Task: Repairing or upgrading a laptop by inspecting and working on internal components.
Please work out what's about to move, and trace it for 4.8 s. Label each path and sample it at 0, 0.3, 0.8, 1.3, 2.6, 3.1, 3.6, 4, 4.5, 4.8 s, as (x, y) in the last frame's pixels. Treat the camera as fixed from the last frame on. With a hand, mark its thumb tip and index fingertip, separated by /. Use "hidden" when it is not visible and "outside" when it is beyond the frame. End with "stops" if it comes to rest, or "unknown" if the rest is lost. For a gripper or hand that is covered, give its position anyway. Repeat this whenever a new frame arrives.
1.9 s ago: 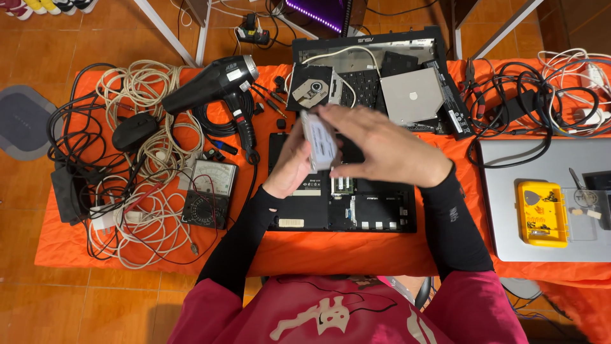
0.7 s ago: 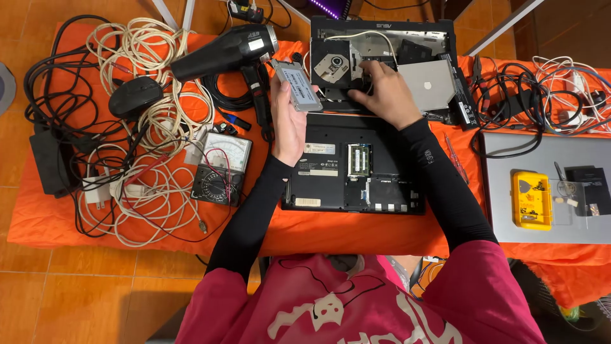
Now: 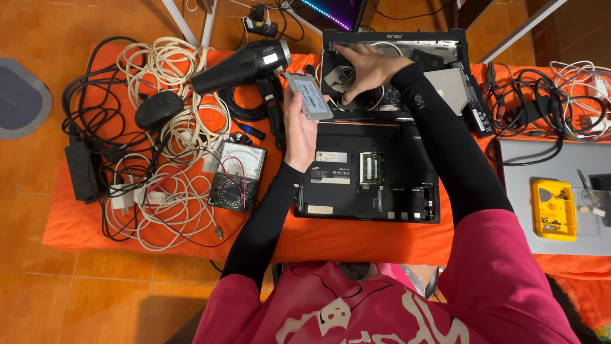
silver SSD with white label: (309, 96) (309, 95) (308, 92) (305, 89) (331, 94) (360, 121) (388, 158) (395, 163) (388, 170) (386, 164)
black optical drive with exposed spindle: (341, 75) (348, 60) (395, 72) (408, 72) stops
thin dark SSD cover plate: hidden (347, 92) (347, 92) (350, 81) (396, 93) (415, 127) (409, 156) (411, 148) (414, 148) (400, 151)
left hand: (294, 96)/(302, 77) (295, 94)/(304, 76) (292, 93)/(309, 76) (297, 94)/(293, 69) (329, 103)/(316, 75) (364, 142)/(351, 96) (379, 165)/(385, 133) (381, 154)/(385, 127) (380, 150)/(388, 129) (372, 149)/(389, 141)
right hand: (347, 107)/(338, 46) (355, 95)/(355, 33) (388, 100)/(404, 42) (336, 98)/(368, 63) (374, 130)/(395, 88) (378, 169)/(400, 121) (387, 190)/(404, 117) (382, 195)/(398, 130) (374, 202)/(390, 139) (372, 197)/(395, 137)

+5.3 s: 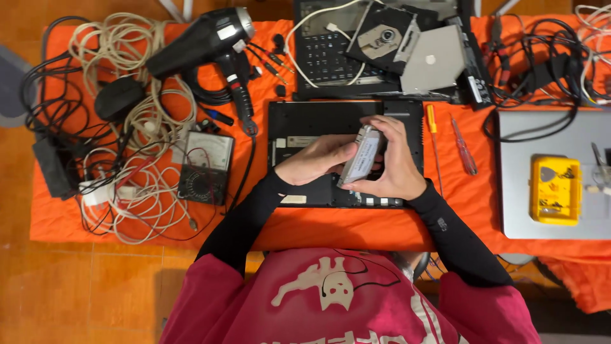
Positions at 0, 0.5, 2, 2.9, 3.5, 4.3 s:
left hand: (352, 148)/(376, 145) (353, 157)/(371, 151) (350, 167)/(358, 134) (350, 148)/(362, 135) (351, 155)/(360, 132) (350, 156)/(366, 135)
right hand: (346, 185)/(374, 121) (344, 190)/(369, 127) (349, 184)/(361, 131) (349, 185)/(361, 123) stops

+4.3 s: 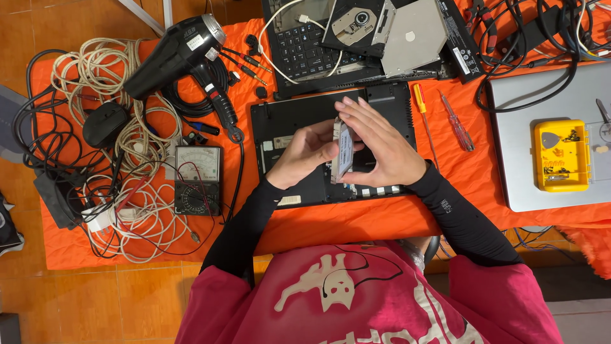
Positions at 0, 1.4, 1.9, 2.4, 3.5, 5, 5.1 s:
left hand: (334, 150)/(353, 122) (347, 155)/(349, 124) (349, 152)/(347, 124) (348, 152)/(348, 126) (351, 157)/(350, 128) (348, 161)/(336, 124) (350, 158)/(339, 125)
right hand: (338, 181)/(340, 114) (338, 185)/(338, 113) (333, 186)/(337, 116) (335, 187)/(337, 118) (337, 187)/(340, 117) (333, 183)/(331, 174) (341, 178)/(344, 169)

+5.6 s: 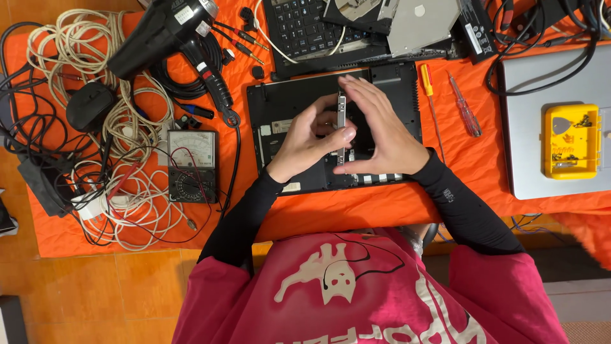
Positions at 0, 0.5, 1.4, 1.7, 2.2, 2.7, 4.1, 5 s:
silver SSD with white label: (341, 128) (344, 131) (344, 136) (345, 137) (343, 138) stops
right hand: (337, 172)/(349, 85) (334, 168)/(343, 88) (336, 172)/(343, 96) (336, 171)/(343, 97) (335, 171)/(341, 100) (334, 173)/(340, 103) (332, 177)/(341, 91) (334, 174)/(340, 102)

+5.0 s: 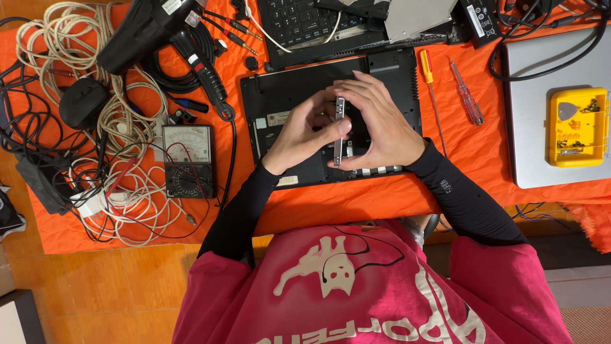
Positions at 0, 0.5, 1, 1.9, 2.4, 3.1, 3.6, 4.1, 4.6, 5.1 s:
silver SSD with white label: (339, 131) (339, 131) (340, 130) (338, 128) (335, 127) (325, 122) (321, 126) (330, 143) (320, 120) (312, 126)
long screwdriver with yellow and red handle: (432, 94) (432, 94) (432, 94) (432, 94) (432, 94) (432, 94) (432, 94) (437, 111) (484, 61) outside
left hand: (345, 126)/(345, 94) (345, 128)/(345, 96) (346, 128)/(345, 91) (344, 123)/(344, 95) (342, 121)/(341, 97) (333, 114)/(336, 91) (324, 118)/(326, 95) (333, 137)/(338, 115) (327, 119)/(332, 98) (313, 120)/(320, 100)
right hand: (333, 165)/(336, 91) (334, 166)/(337, 90) (334, 167)/(338, 88) (331, 165)/(337, 87) (329, 167)/(335, 82) (457, 134)/(474, 118) (434, 78)/(447, 60) (437, 85)/(447, 55) (519, 31)/(514, 31) outside

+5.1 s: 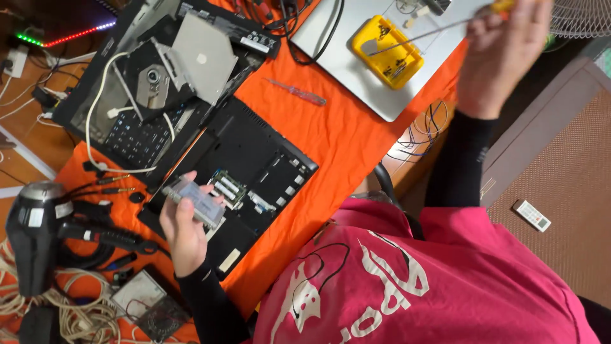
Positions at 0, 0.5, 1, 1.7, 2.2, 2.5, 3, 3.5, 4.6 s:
silver SSD with white label: (196, 202) (188, 200) (190, 197) (191, 201) (192, 201) (193, 201) (200, 201) (222, 195) (236, 171)
long screwdriver with yellow and red handle: (453, 24) (526, 41) (521, 43) (494, 42) (491, 37) (496, 32) (494, 28) (467, 21) (239, 75)
left hand: (187, 199)/(191, 177) (171, 199)/(184, 176) (177, 192)/(188, 175) (180, 195)/(191, 181) (182, 197)/(193, 181) (183, 196)/(194, 180) (189, 199)/(197, 179) (220, 188)/(220, 169) (222, 163)/(232, 151)
right hand: (519, 8)/outside (579, 45)/(582, 29) (574, 39)/(576, 30) (532, 28)/(538, 20) (529, 22)/(536, 11) (534, 18)/(537, 11) (534, 17)/(536, 11) (511, 3)/outside (265, 26)/(263, 16)

